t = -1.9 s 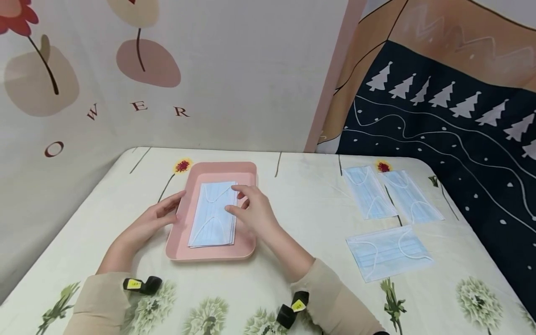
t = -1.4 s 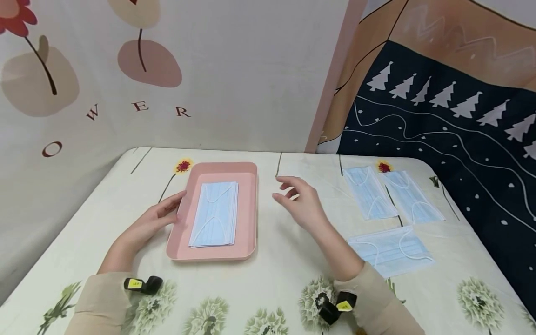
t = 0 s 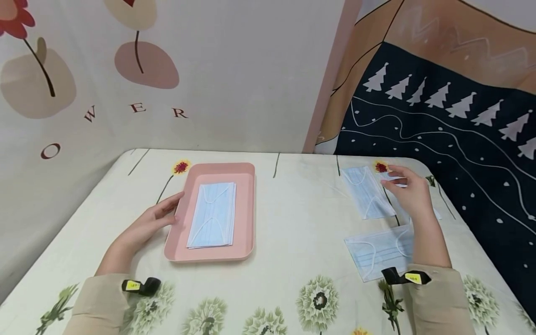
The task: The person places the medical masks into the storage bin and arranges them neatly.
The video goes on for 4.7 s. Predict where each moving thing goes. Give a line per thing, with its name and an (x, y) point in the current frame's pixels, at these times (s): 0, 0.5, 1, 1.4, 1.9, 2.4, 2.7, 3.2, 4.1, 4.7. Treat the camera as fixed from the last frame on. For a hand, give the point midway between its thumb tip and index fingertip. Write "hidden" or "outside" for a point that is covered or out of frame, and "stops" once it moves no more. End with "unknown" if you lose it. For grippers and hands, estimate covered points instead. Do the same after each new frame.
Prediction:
light blue medical mask: (368, 193) (368, 193) (368, 193) (366, 193) (362, 194) (358, 193) (358, 194) (346, 184) (299, 180) (252, 179)
right hand: (379, 172) (371, 187) (370, 192) (369, 193) (365, 194) (361, 190) (359, 185) (348, 175) (297, 173) (253, 175)

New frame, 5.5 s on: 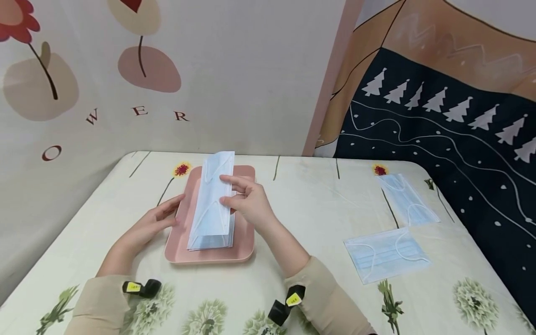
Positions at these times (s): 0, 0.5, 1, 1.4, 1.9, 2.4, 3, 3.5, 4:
light blue medical mask: (214, 195) (207, 202) (207, 211) (208, 213) stops
right hand: (212, 189) (202, 195) (204, 204) (211, 207) (214, 209) (215, 208) (215, 206) (239, 202) (273, 206)

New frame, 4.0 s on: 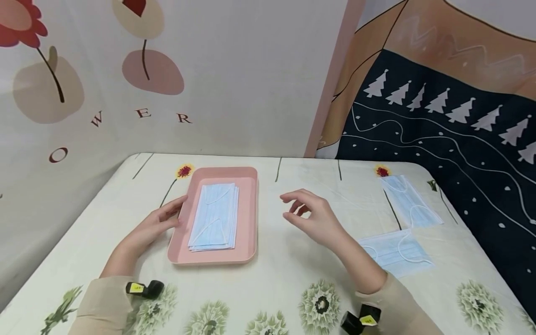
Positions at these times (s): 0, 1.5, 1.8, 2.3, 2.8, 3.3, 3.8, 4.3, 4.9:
light blue medical mask: (391, 254) (391, 254) (391, 254) (390, 257) (387, 257) (384, 256) (378, 247) (365, 230) (354, 206)
right hand: (275, 207) (362, 232) (365, 238) (363, 238) (363, 237) (366, 239) (364, 229) (358, 218) (349, 205)

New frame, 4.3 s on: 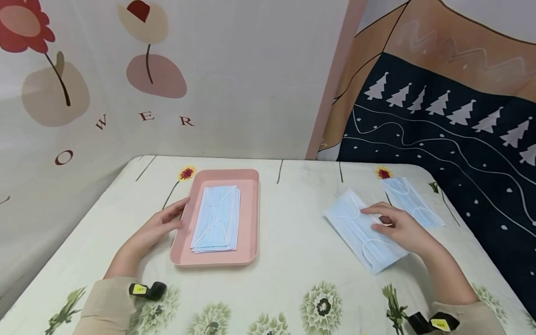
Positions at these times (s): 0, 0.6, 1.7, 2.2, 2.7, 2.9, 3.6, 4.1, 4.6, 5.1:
light blue medical mask: (366, 232) (355, 207) (293, 182) (259, 186) (233, 197) (223, 201) (210, 211) (213, 217) stops
right hand: (359, 220) (349, 207) (292, 185) (257, 188) (231, 194) (221, 197) (207, 206) (214, 211) (218, 215) (218, 214)

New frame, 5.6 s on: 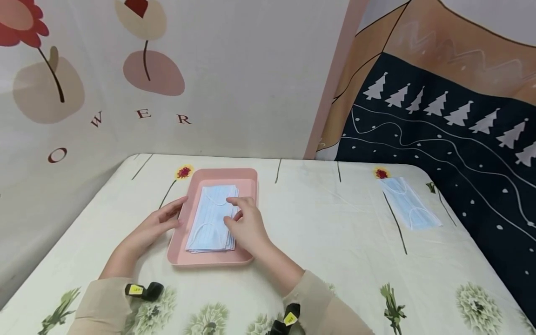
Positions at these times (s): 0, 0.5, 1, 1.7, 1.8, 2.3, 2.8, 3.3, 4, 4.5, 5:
right hand: (218, 209) (247, 204) (277, 205) (327, 184) (335, 181) (367, 174) (393, 176) (415, 183) (422, 198) (417, 205) (416, 205)

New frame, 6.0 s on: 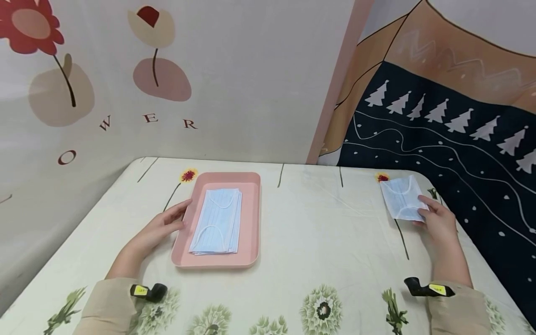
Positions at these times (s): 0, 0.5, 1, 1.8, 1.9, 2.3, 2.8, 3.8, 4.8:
light blue medical mask: (405, 198) (402, 185) (396, 174) (366, 168) (360, 169) (333, 174) (290, 183) (242, 203) (218, 216)
right hand: (414, 203) (411, 190) (406, 179) (375, 175) (369, 176) (341, 180) (297, 188) (247, 204) (220, 213)

